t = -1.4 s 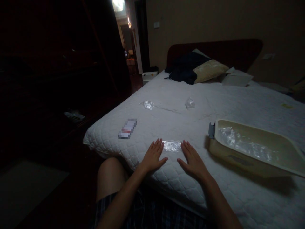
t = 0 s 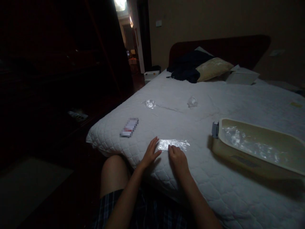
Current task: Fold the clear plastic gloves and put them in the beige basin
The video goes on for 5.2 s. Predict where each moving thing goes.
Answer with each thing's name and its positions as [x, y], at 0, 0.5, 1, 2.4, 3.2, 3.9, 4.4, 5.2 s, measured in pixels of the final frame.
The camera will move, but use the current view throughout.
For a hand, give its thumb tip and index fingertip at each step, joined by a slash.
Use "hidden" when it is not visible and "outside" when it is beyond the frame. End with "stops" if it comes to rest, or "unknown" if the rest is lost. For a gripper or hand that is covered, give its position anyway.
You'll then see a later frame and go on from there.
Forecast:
clear plastic glove: [173, 145] [171, 147] [171, 152] [170, 151] [171, 151] [171, 142] stops
left hand: [161, 151]/[159, 140] [152, 144]/[155, 139] [162, 152]/[166, 149] [166, 151]/[167, 151] [166, 151]/[167, 151] [167, 146]/[166, 150] [168, 145]/[167, 150] [165, 145]/[169, 142]
right hand: [173, 153]/[168, 147] [173, 154]/[170, 153] [183, 160]/[178, 161] [177, 156]/[174, 153] [178, 154]/[175, 152] [177, 148]/[176, 145] [177, 144]/[175, 142] [175, 143]/[173, 143]

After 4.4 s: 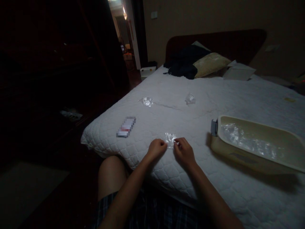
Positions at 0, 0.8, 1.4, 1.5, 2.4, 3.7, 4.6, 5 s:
clear plastic glove: [170, 140] [170, 141] [170, 141] [170, 141] [171, 143] [177, 139] [176, 141] [175, 141]
left hand: [167, 144]/[165, 149] [164, 145]/[168, 141] [165, 144]/[168, 141] [165, 144]/[168, 141] [168, 140]/[167, 142] [168, 139]/[166, 140] [170, 144]/[168, 142] [172, 143]/[169, 137]
right hand: [176, 143]/[174, 141] [174, 142]/[171, 142] [175, 141]/[174, 141] [176, 141]/[174, 141] [179, 140]/[178, 138] [183, 139]/[182, 138] [180, 140]/[180, 139] [179, 140]/[180, 139]

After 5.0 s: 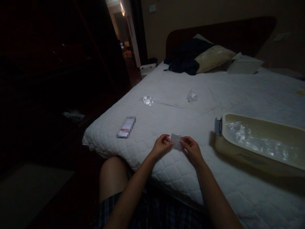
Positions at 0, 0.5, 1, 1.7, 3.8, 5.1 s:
clear plastic glove: [176, 141] [177, 140] [179, 140] [253, 130] hidden hidden
left hand: [174, 144]/[170, 137] [174, 143]/[170, 141] [169, 140]/[167, 138] [170, 141]/[167, 139] [169, 141]/[167, 141] [162, 139]/[162, 139]
right hand: [181, 141]/[181, 140] [177, 143]/[178, 140] [180, 140]/[181, 138] [253, 132]/[252, 129] unknown

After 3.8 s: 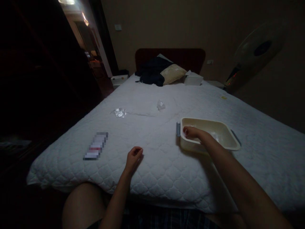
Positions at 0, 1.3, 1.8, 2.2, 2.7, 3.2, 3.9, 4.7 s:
clear plastic glove: [161, 106] [161, 106] [161, 106] [161, 106] [157, 112] [122, 122] [121, 120] [143, 122]
clear plastic glove: [120, 113] [120, 113] [120, 113] [120, 113] [120, 113] [120, 113] [116, 117] [139, 119]
left hand: [143, 150]/[142, 150] [137, 150]/[138, 150] [132, 136]/[131, 133] stops

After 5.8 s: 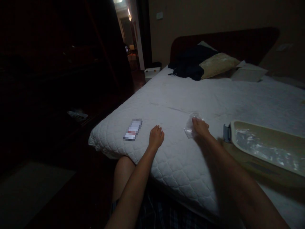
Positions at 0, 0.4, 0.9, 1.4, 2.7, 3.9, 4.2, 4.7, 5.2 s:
clear plastic glove: [195, 122] [194, 114] [172, 149] [169, 149] [173, 149] [172, 160] [170, 159] [170, 158] [175, 155]
clear plastic glove: [190, 130] [197, 126] stops
left hand: [162, 132]/[163, 129] [164, 134]/[165, 130] [169, 140]/[168, 139] [163, 136]/[161, 138] [163, 146]/[161, 140] [163, 142]/[164, 144] [161, 143]/[163, 145] [162, 144]/[163, 145] [164, 145]/[165, 148]
right hand: [193, 119]/[192, 121] [200, 113]/[196, 110] [181, 141]/[181, 138] [181, 142]/[180, 141] [189, 139]/[190, 140] [192, 138]/[187, 137] [189, 139]/[185, 138] [177, 143]/[181, 149] [187, 144]/[188, 146]

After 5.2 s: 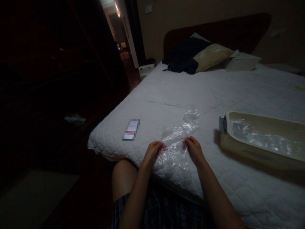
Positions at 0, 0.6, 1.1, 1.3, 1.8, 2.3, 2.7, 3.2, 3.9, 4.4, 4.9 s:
clear plastic glove: [173, 151] [170, 149] [171, 149] [172, 149] [170, 148] [173, 144] [173, 143] [172, 142] stops
left hand: [162, 142]/[163, 144] [159, 134]/[158, 137] [162, 133]/[162, 135] [162, 133]/[161, 135] [161, 132]/[160, 135] [162, 133]/[161, 134] [161, 132]/[160, 134] [161, 132]/[160, 134] [156, 138]/[156, 134] [161, 146]/[163, 142] [163, 147]/[164, 142]
right hand: [185, 138]/[186, 140] [182, 138]/[183, 137] [183, 131]/[184, 134] [185, 129]/[187, 130] [181, 134]/[182, 137] [183, 129]/[183, 129] [187, 128]/[188, 129] [177, 139]/[178, 140] [173, 145]/[173, 147] [172, 149]/[172, 150] [173, 146]/[173, 147]

